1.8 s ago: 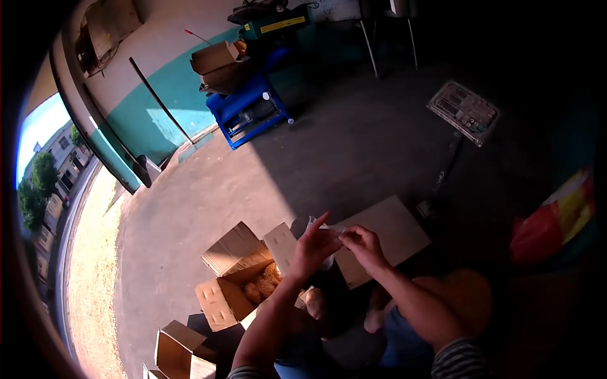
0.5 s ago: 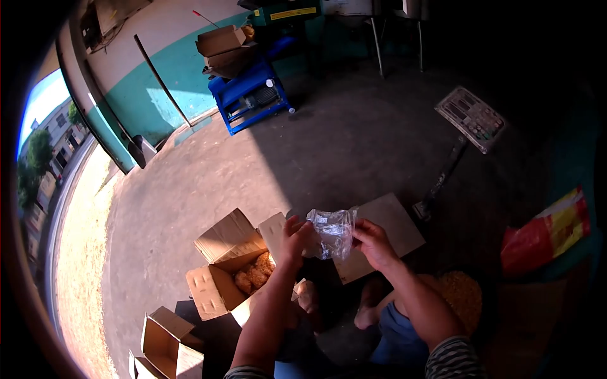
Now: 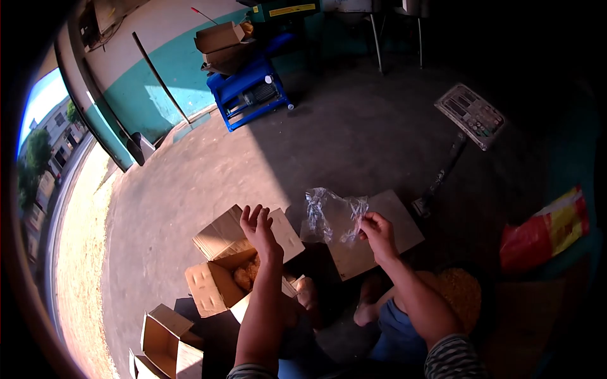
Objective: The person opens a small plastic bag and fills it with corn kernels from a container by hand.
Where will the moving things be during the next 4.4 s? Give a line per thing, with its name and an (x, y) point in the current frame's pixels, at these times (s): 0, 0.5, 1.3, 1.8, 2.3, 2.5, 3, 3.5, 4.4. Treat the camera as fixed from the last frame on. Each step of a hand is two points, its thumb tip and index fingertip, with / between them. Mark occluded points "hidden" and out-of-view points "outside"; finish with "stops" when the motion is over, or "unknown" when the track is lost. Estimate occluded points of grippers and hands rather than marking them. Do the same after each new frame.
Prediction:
small clear plastic bag: (334, 216) (334, 214) (336, 231) (332, 239) (336, 240) (339, 242) (337, 255) (339, 258) (348, 268)
left hand: (259, 210)/(249, 205) (350, 236)/(344, 216) (325, 229)/(327, 221) (318, 230)/(326, 218) (329, 235)/(334, 219) (327, 242)/(336, 226) (326, 247)/(335, 234) (328, 251)/(338, 236) (342, 259)/(352, 242)
right hand: (360, 219)/(358, 219) (347, 227)/(345, 226) (352, 227)/(348, 226) (346, 234)/(347, 235) (349, 238)/(351, 238) (350, 240)/(354, 237) (352, 245)/(357, 240) (445, 243)/(439, 241) (445, 306)/(441, 310)

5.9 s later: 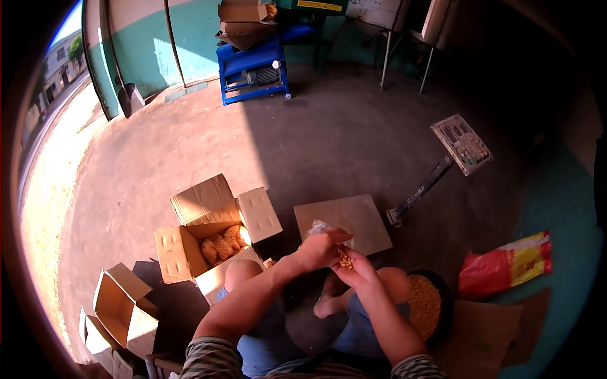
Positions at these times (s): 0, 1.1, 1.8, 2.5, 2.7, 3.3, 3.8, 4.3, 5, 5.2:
small clear plastic bag: (320, 230) (338, 260) (335, 279) (361, 294) (376, 309) (376, 295) (368, 284) (369, 286) (385, 286) (382, 288)
left hand: (339, 251)/(351, 237) (340, 254)/(353, 240) (343, 259)/(352, 251) (352, 275)/(356, 253) (376, 310)/(391, 270) (361, 291)/(363, 288) (345, 298)/(349, 292) (352, 307)/(350, 299) (360, 311)/(358, 304) (362, 311)/(358, 303)
right hand: (345, 249)/(339, 246) (348, 252)/(338, 253) (345, 260)/(338, 259) (373, 289)/(362, 275) (389, 297)/(377, 280) (391, 299)/(393, 292) (376, 306)/(383, 297) (375, 312)/(384, 299) (408, 300)/(413, 288) (430, 292)/(436, 286)

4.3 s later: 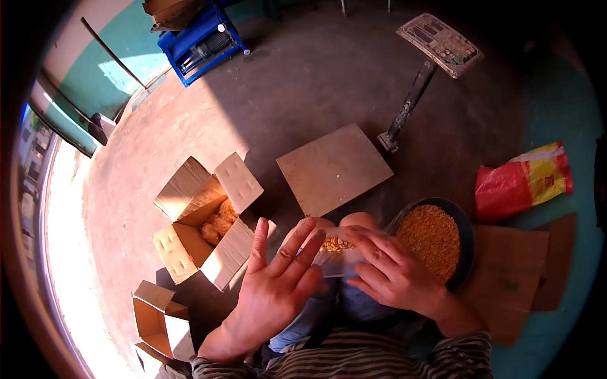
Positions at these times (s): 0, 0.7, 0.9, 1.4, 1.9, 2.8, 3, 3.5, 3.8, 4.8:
small clear plastic bag: (337, 252) (360, 247) (360, 249) (356, 252) (351, 255) (364, 258) (364, 256) (365, 254) (348, 253) (344, 250)
left hand: (318, 284)/(308, 277) (336, 282)/(327, 277) (339, 282)/(328, 276) (346, 270)/(325, 235) (327, 264)/(321, 243) (343, 265)/(339, 244) (345, 265)/(341, 242) (346, 259)/(346, 239) (341, 267)/(342, 246) (337, 278)/(347, 260)
right hand: (355, 282)/(363, 264) (396, 262)/(398, 248) (439, 230)/(444, 220) (416, 250)/(419, 255) (430, 245)/(418, 245) (439, 247)/(434, 243) (458, 240)/(455, 236) (419, 236)/(410, 248) (356, 246)/(343, 256) (368, 244)/(352, 237)

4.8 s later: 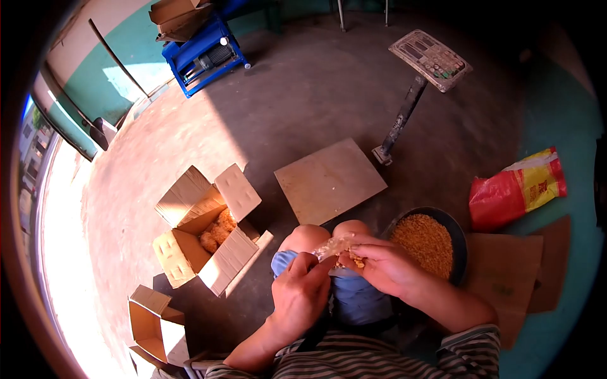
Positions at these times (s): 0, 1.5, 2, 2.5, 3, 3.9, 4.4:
small clear plastic bag: (334, 250) (341, 246) (343, 254) stops
left hand: (327, 277)/(337, 259) (322, 269)/(324, 242) (321, 268)/(327, 245) stops
right hand: (356, 246)/(342, 239) (339, 277)/(320, 262) (435, 235)/(437, 231) (408, 230)/(409, 234) (408, 245)/(400, 250) (418, 250)/(414, 248) (426, 250)/(420, 250)

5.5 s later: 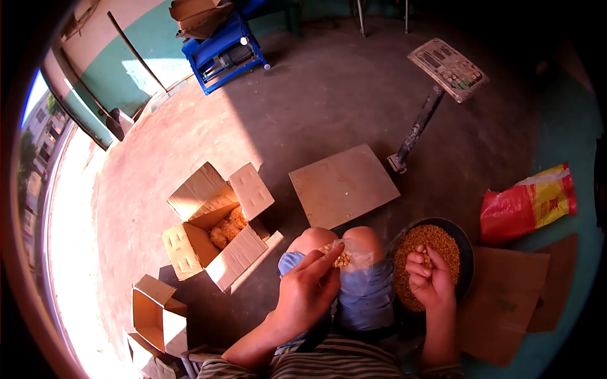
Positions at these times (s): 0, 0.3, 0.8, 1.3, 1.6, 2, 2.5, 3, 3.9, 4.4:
small clear plastic bag: (349, 259) (348, 257) (329, 256) (333, 256) (334, 254) (336, 254) (339, 254) (340, 249) (354, 259) hidden
left hand: (333, 272)/(342, 246) (336, 275)/(340, 250) (338, 280)/(342, 256) (333, 279)/(337, 252) (330, 278)/(336, 252) (328, 276)/(337, 253) (325, 276)/(334, 261) stops
right hand: (428, 247)/(423, 249) (367, 263)/(353, 275) (350, 253)/(337, 253) (352, 255)/(338, 247) (360, 253)/(345, 244) (362, 253)/(350, 245) (357, 253)/(345, 241) (370, 265)/(350, 249) (404, 241)/(408, 239) (413, 249)/(405, 250)

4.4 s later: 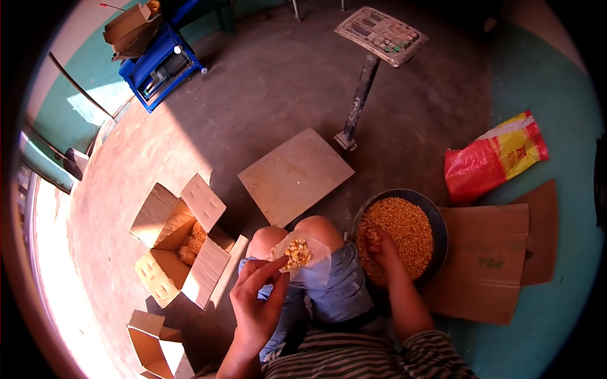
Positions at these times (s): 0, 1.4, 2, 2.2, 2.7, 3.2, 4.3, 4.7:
small clear plastic bag: hidden (301, 261) (282, 255) (284, 255) (288, 254) (288, 256) (293, 249) (302, 257)
right hand: (377, 226)/(369, 229) (363, 229)/(353, 238) (293, 247)/(282, 250) (296, 247)/(285, 247) (310, 246)/(293, 239) (306, 254)/(290, 245) (296, 273)/(280, 265) (401, 206)/(392, 199)

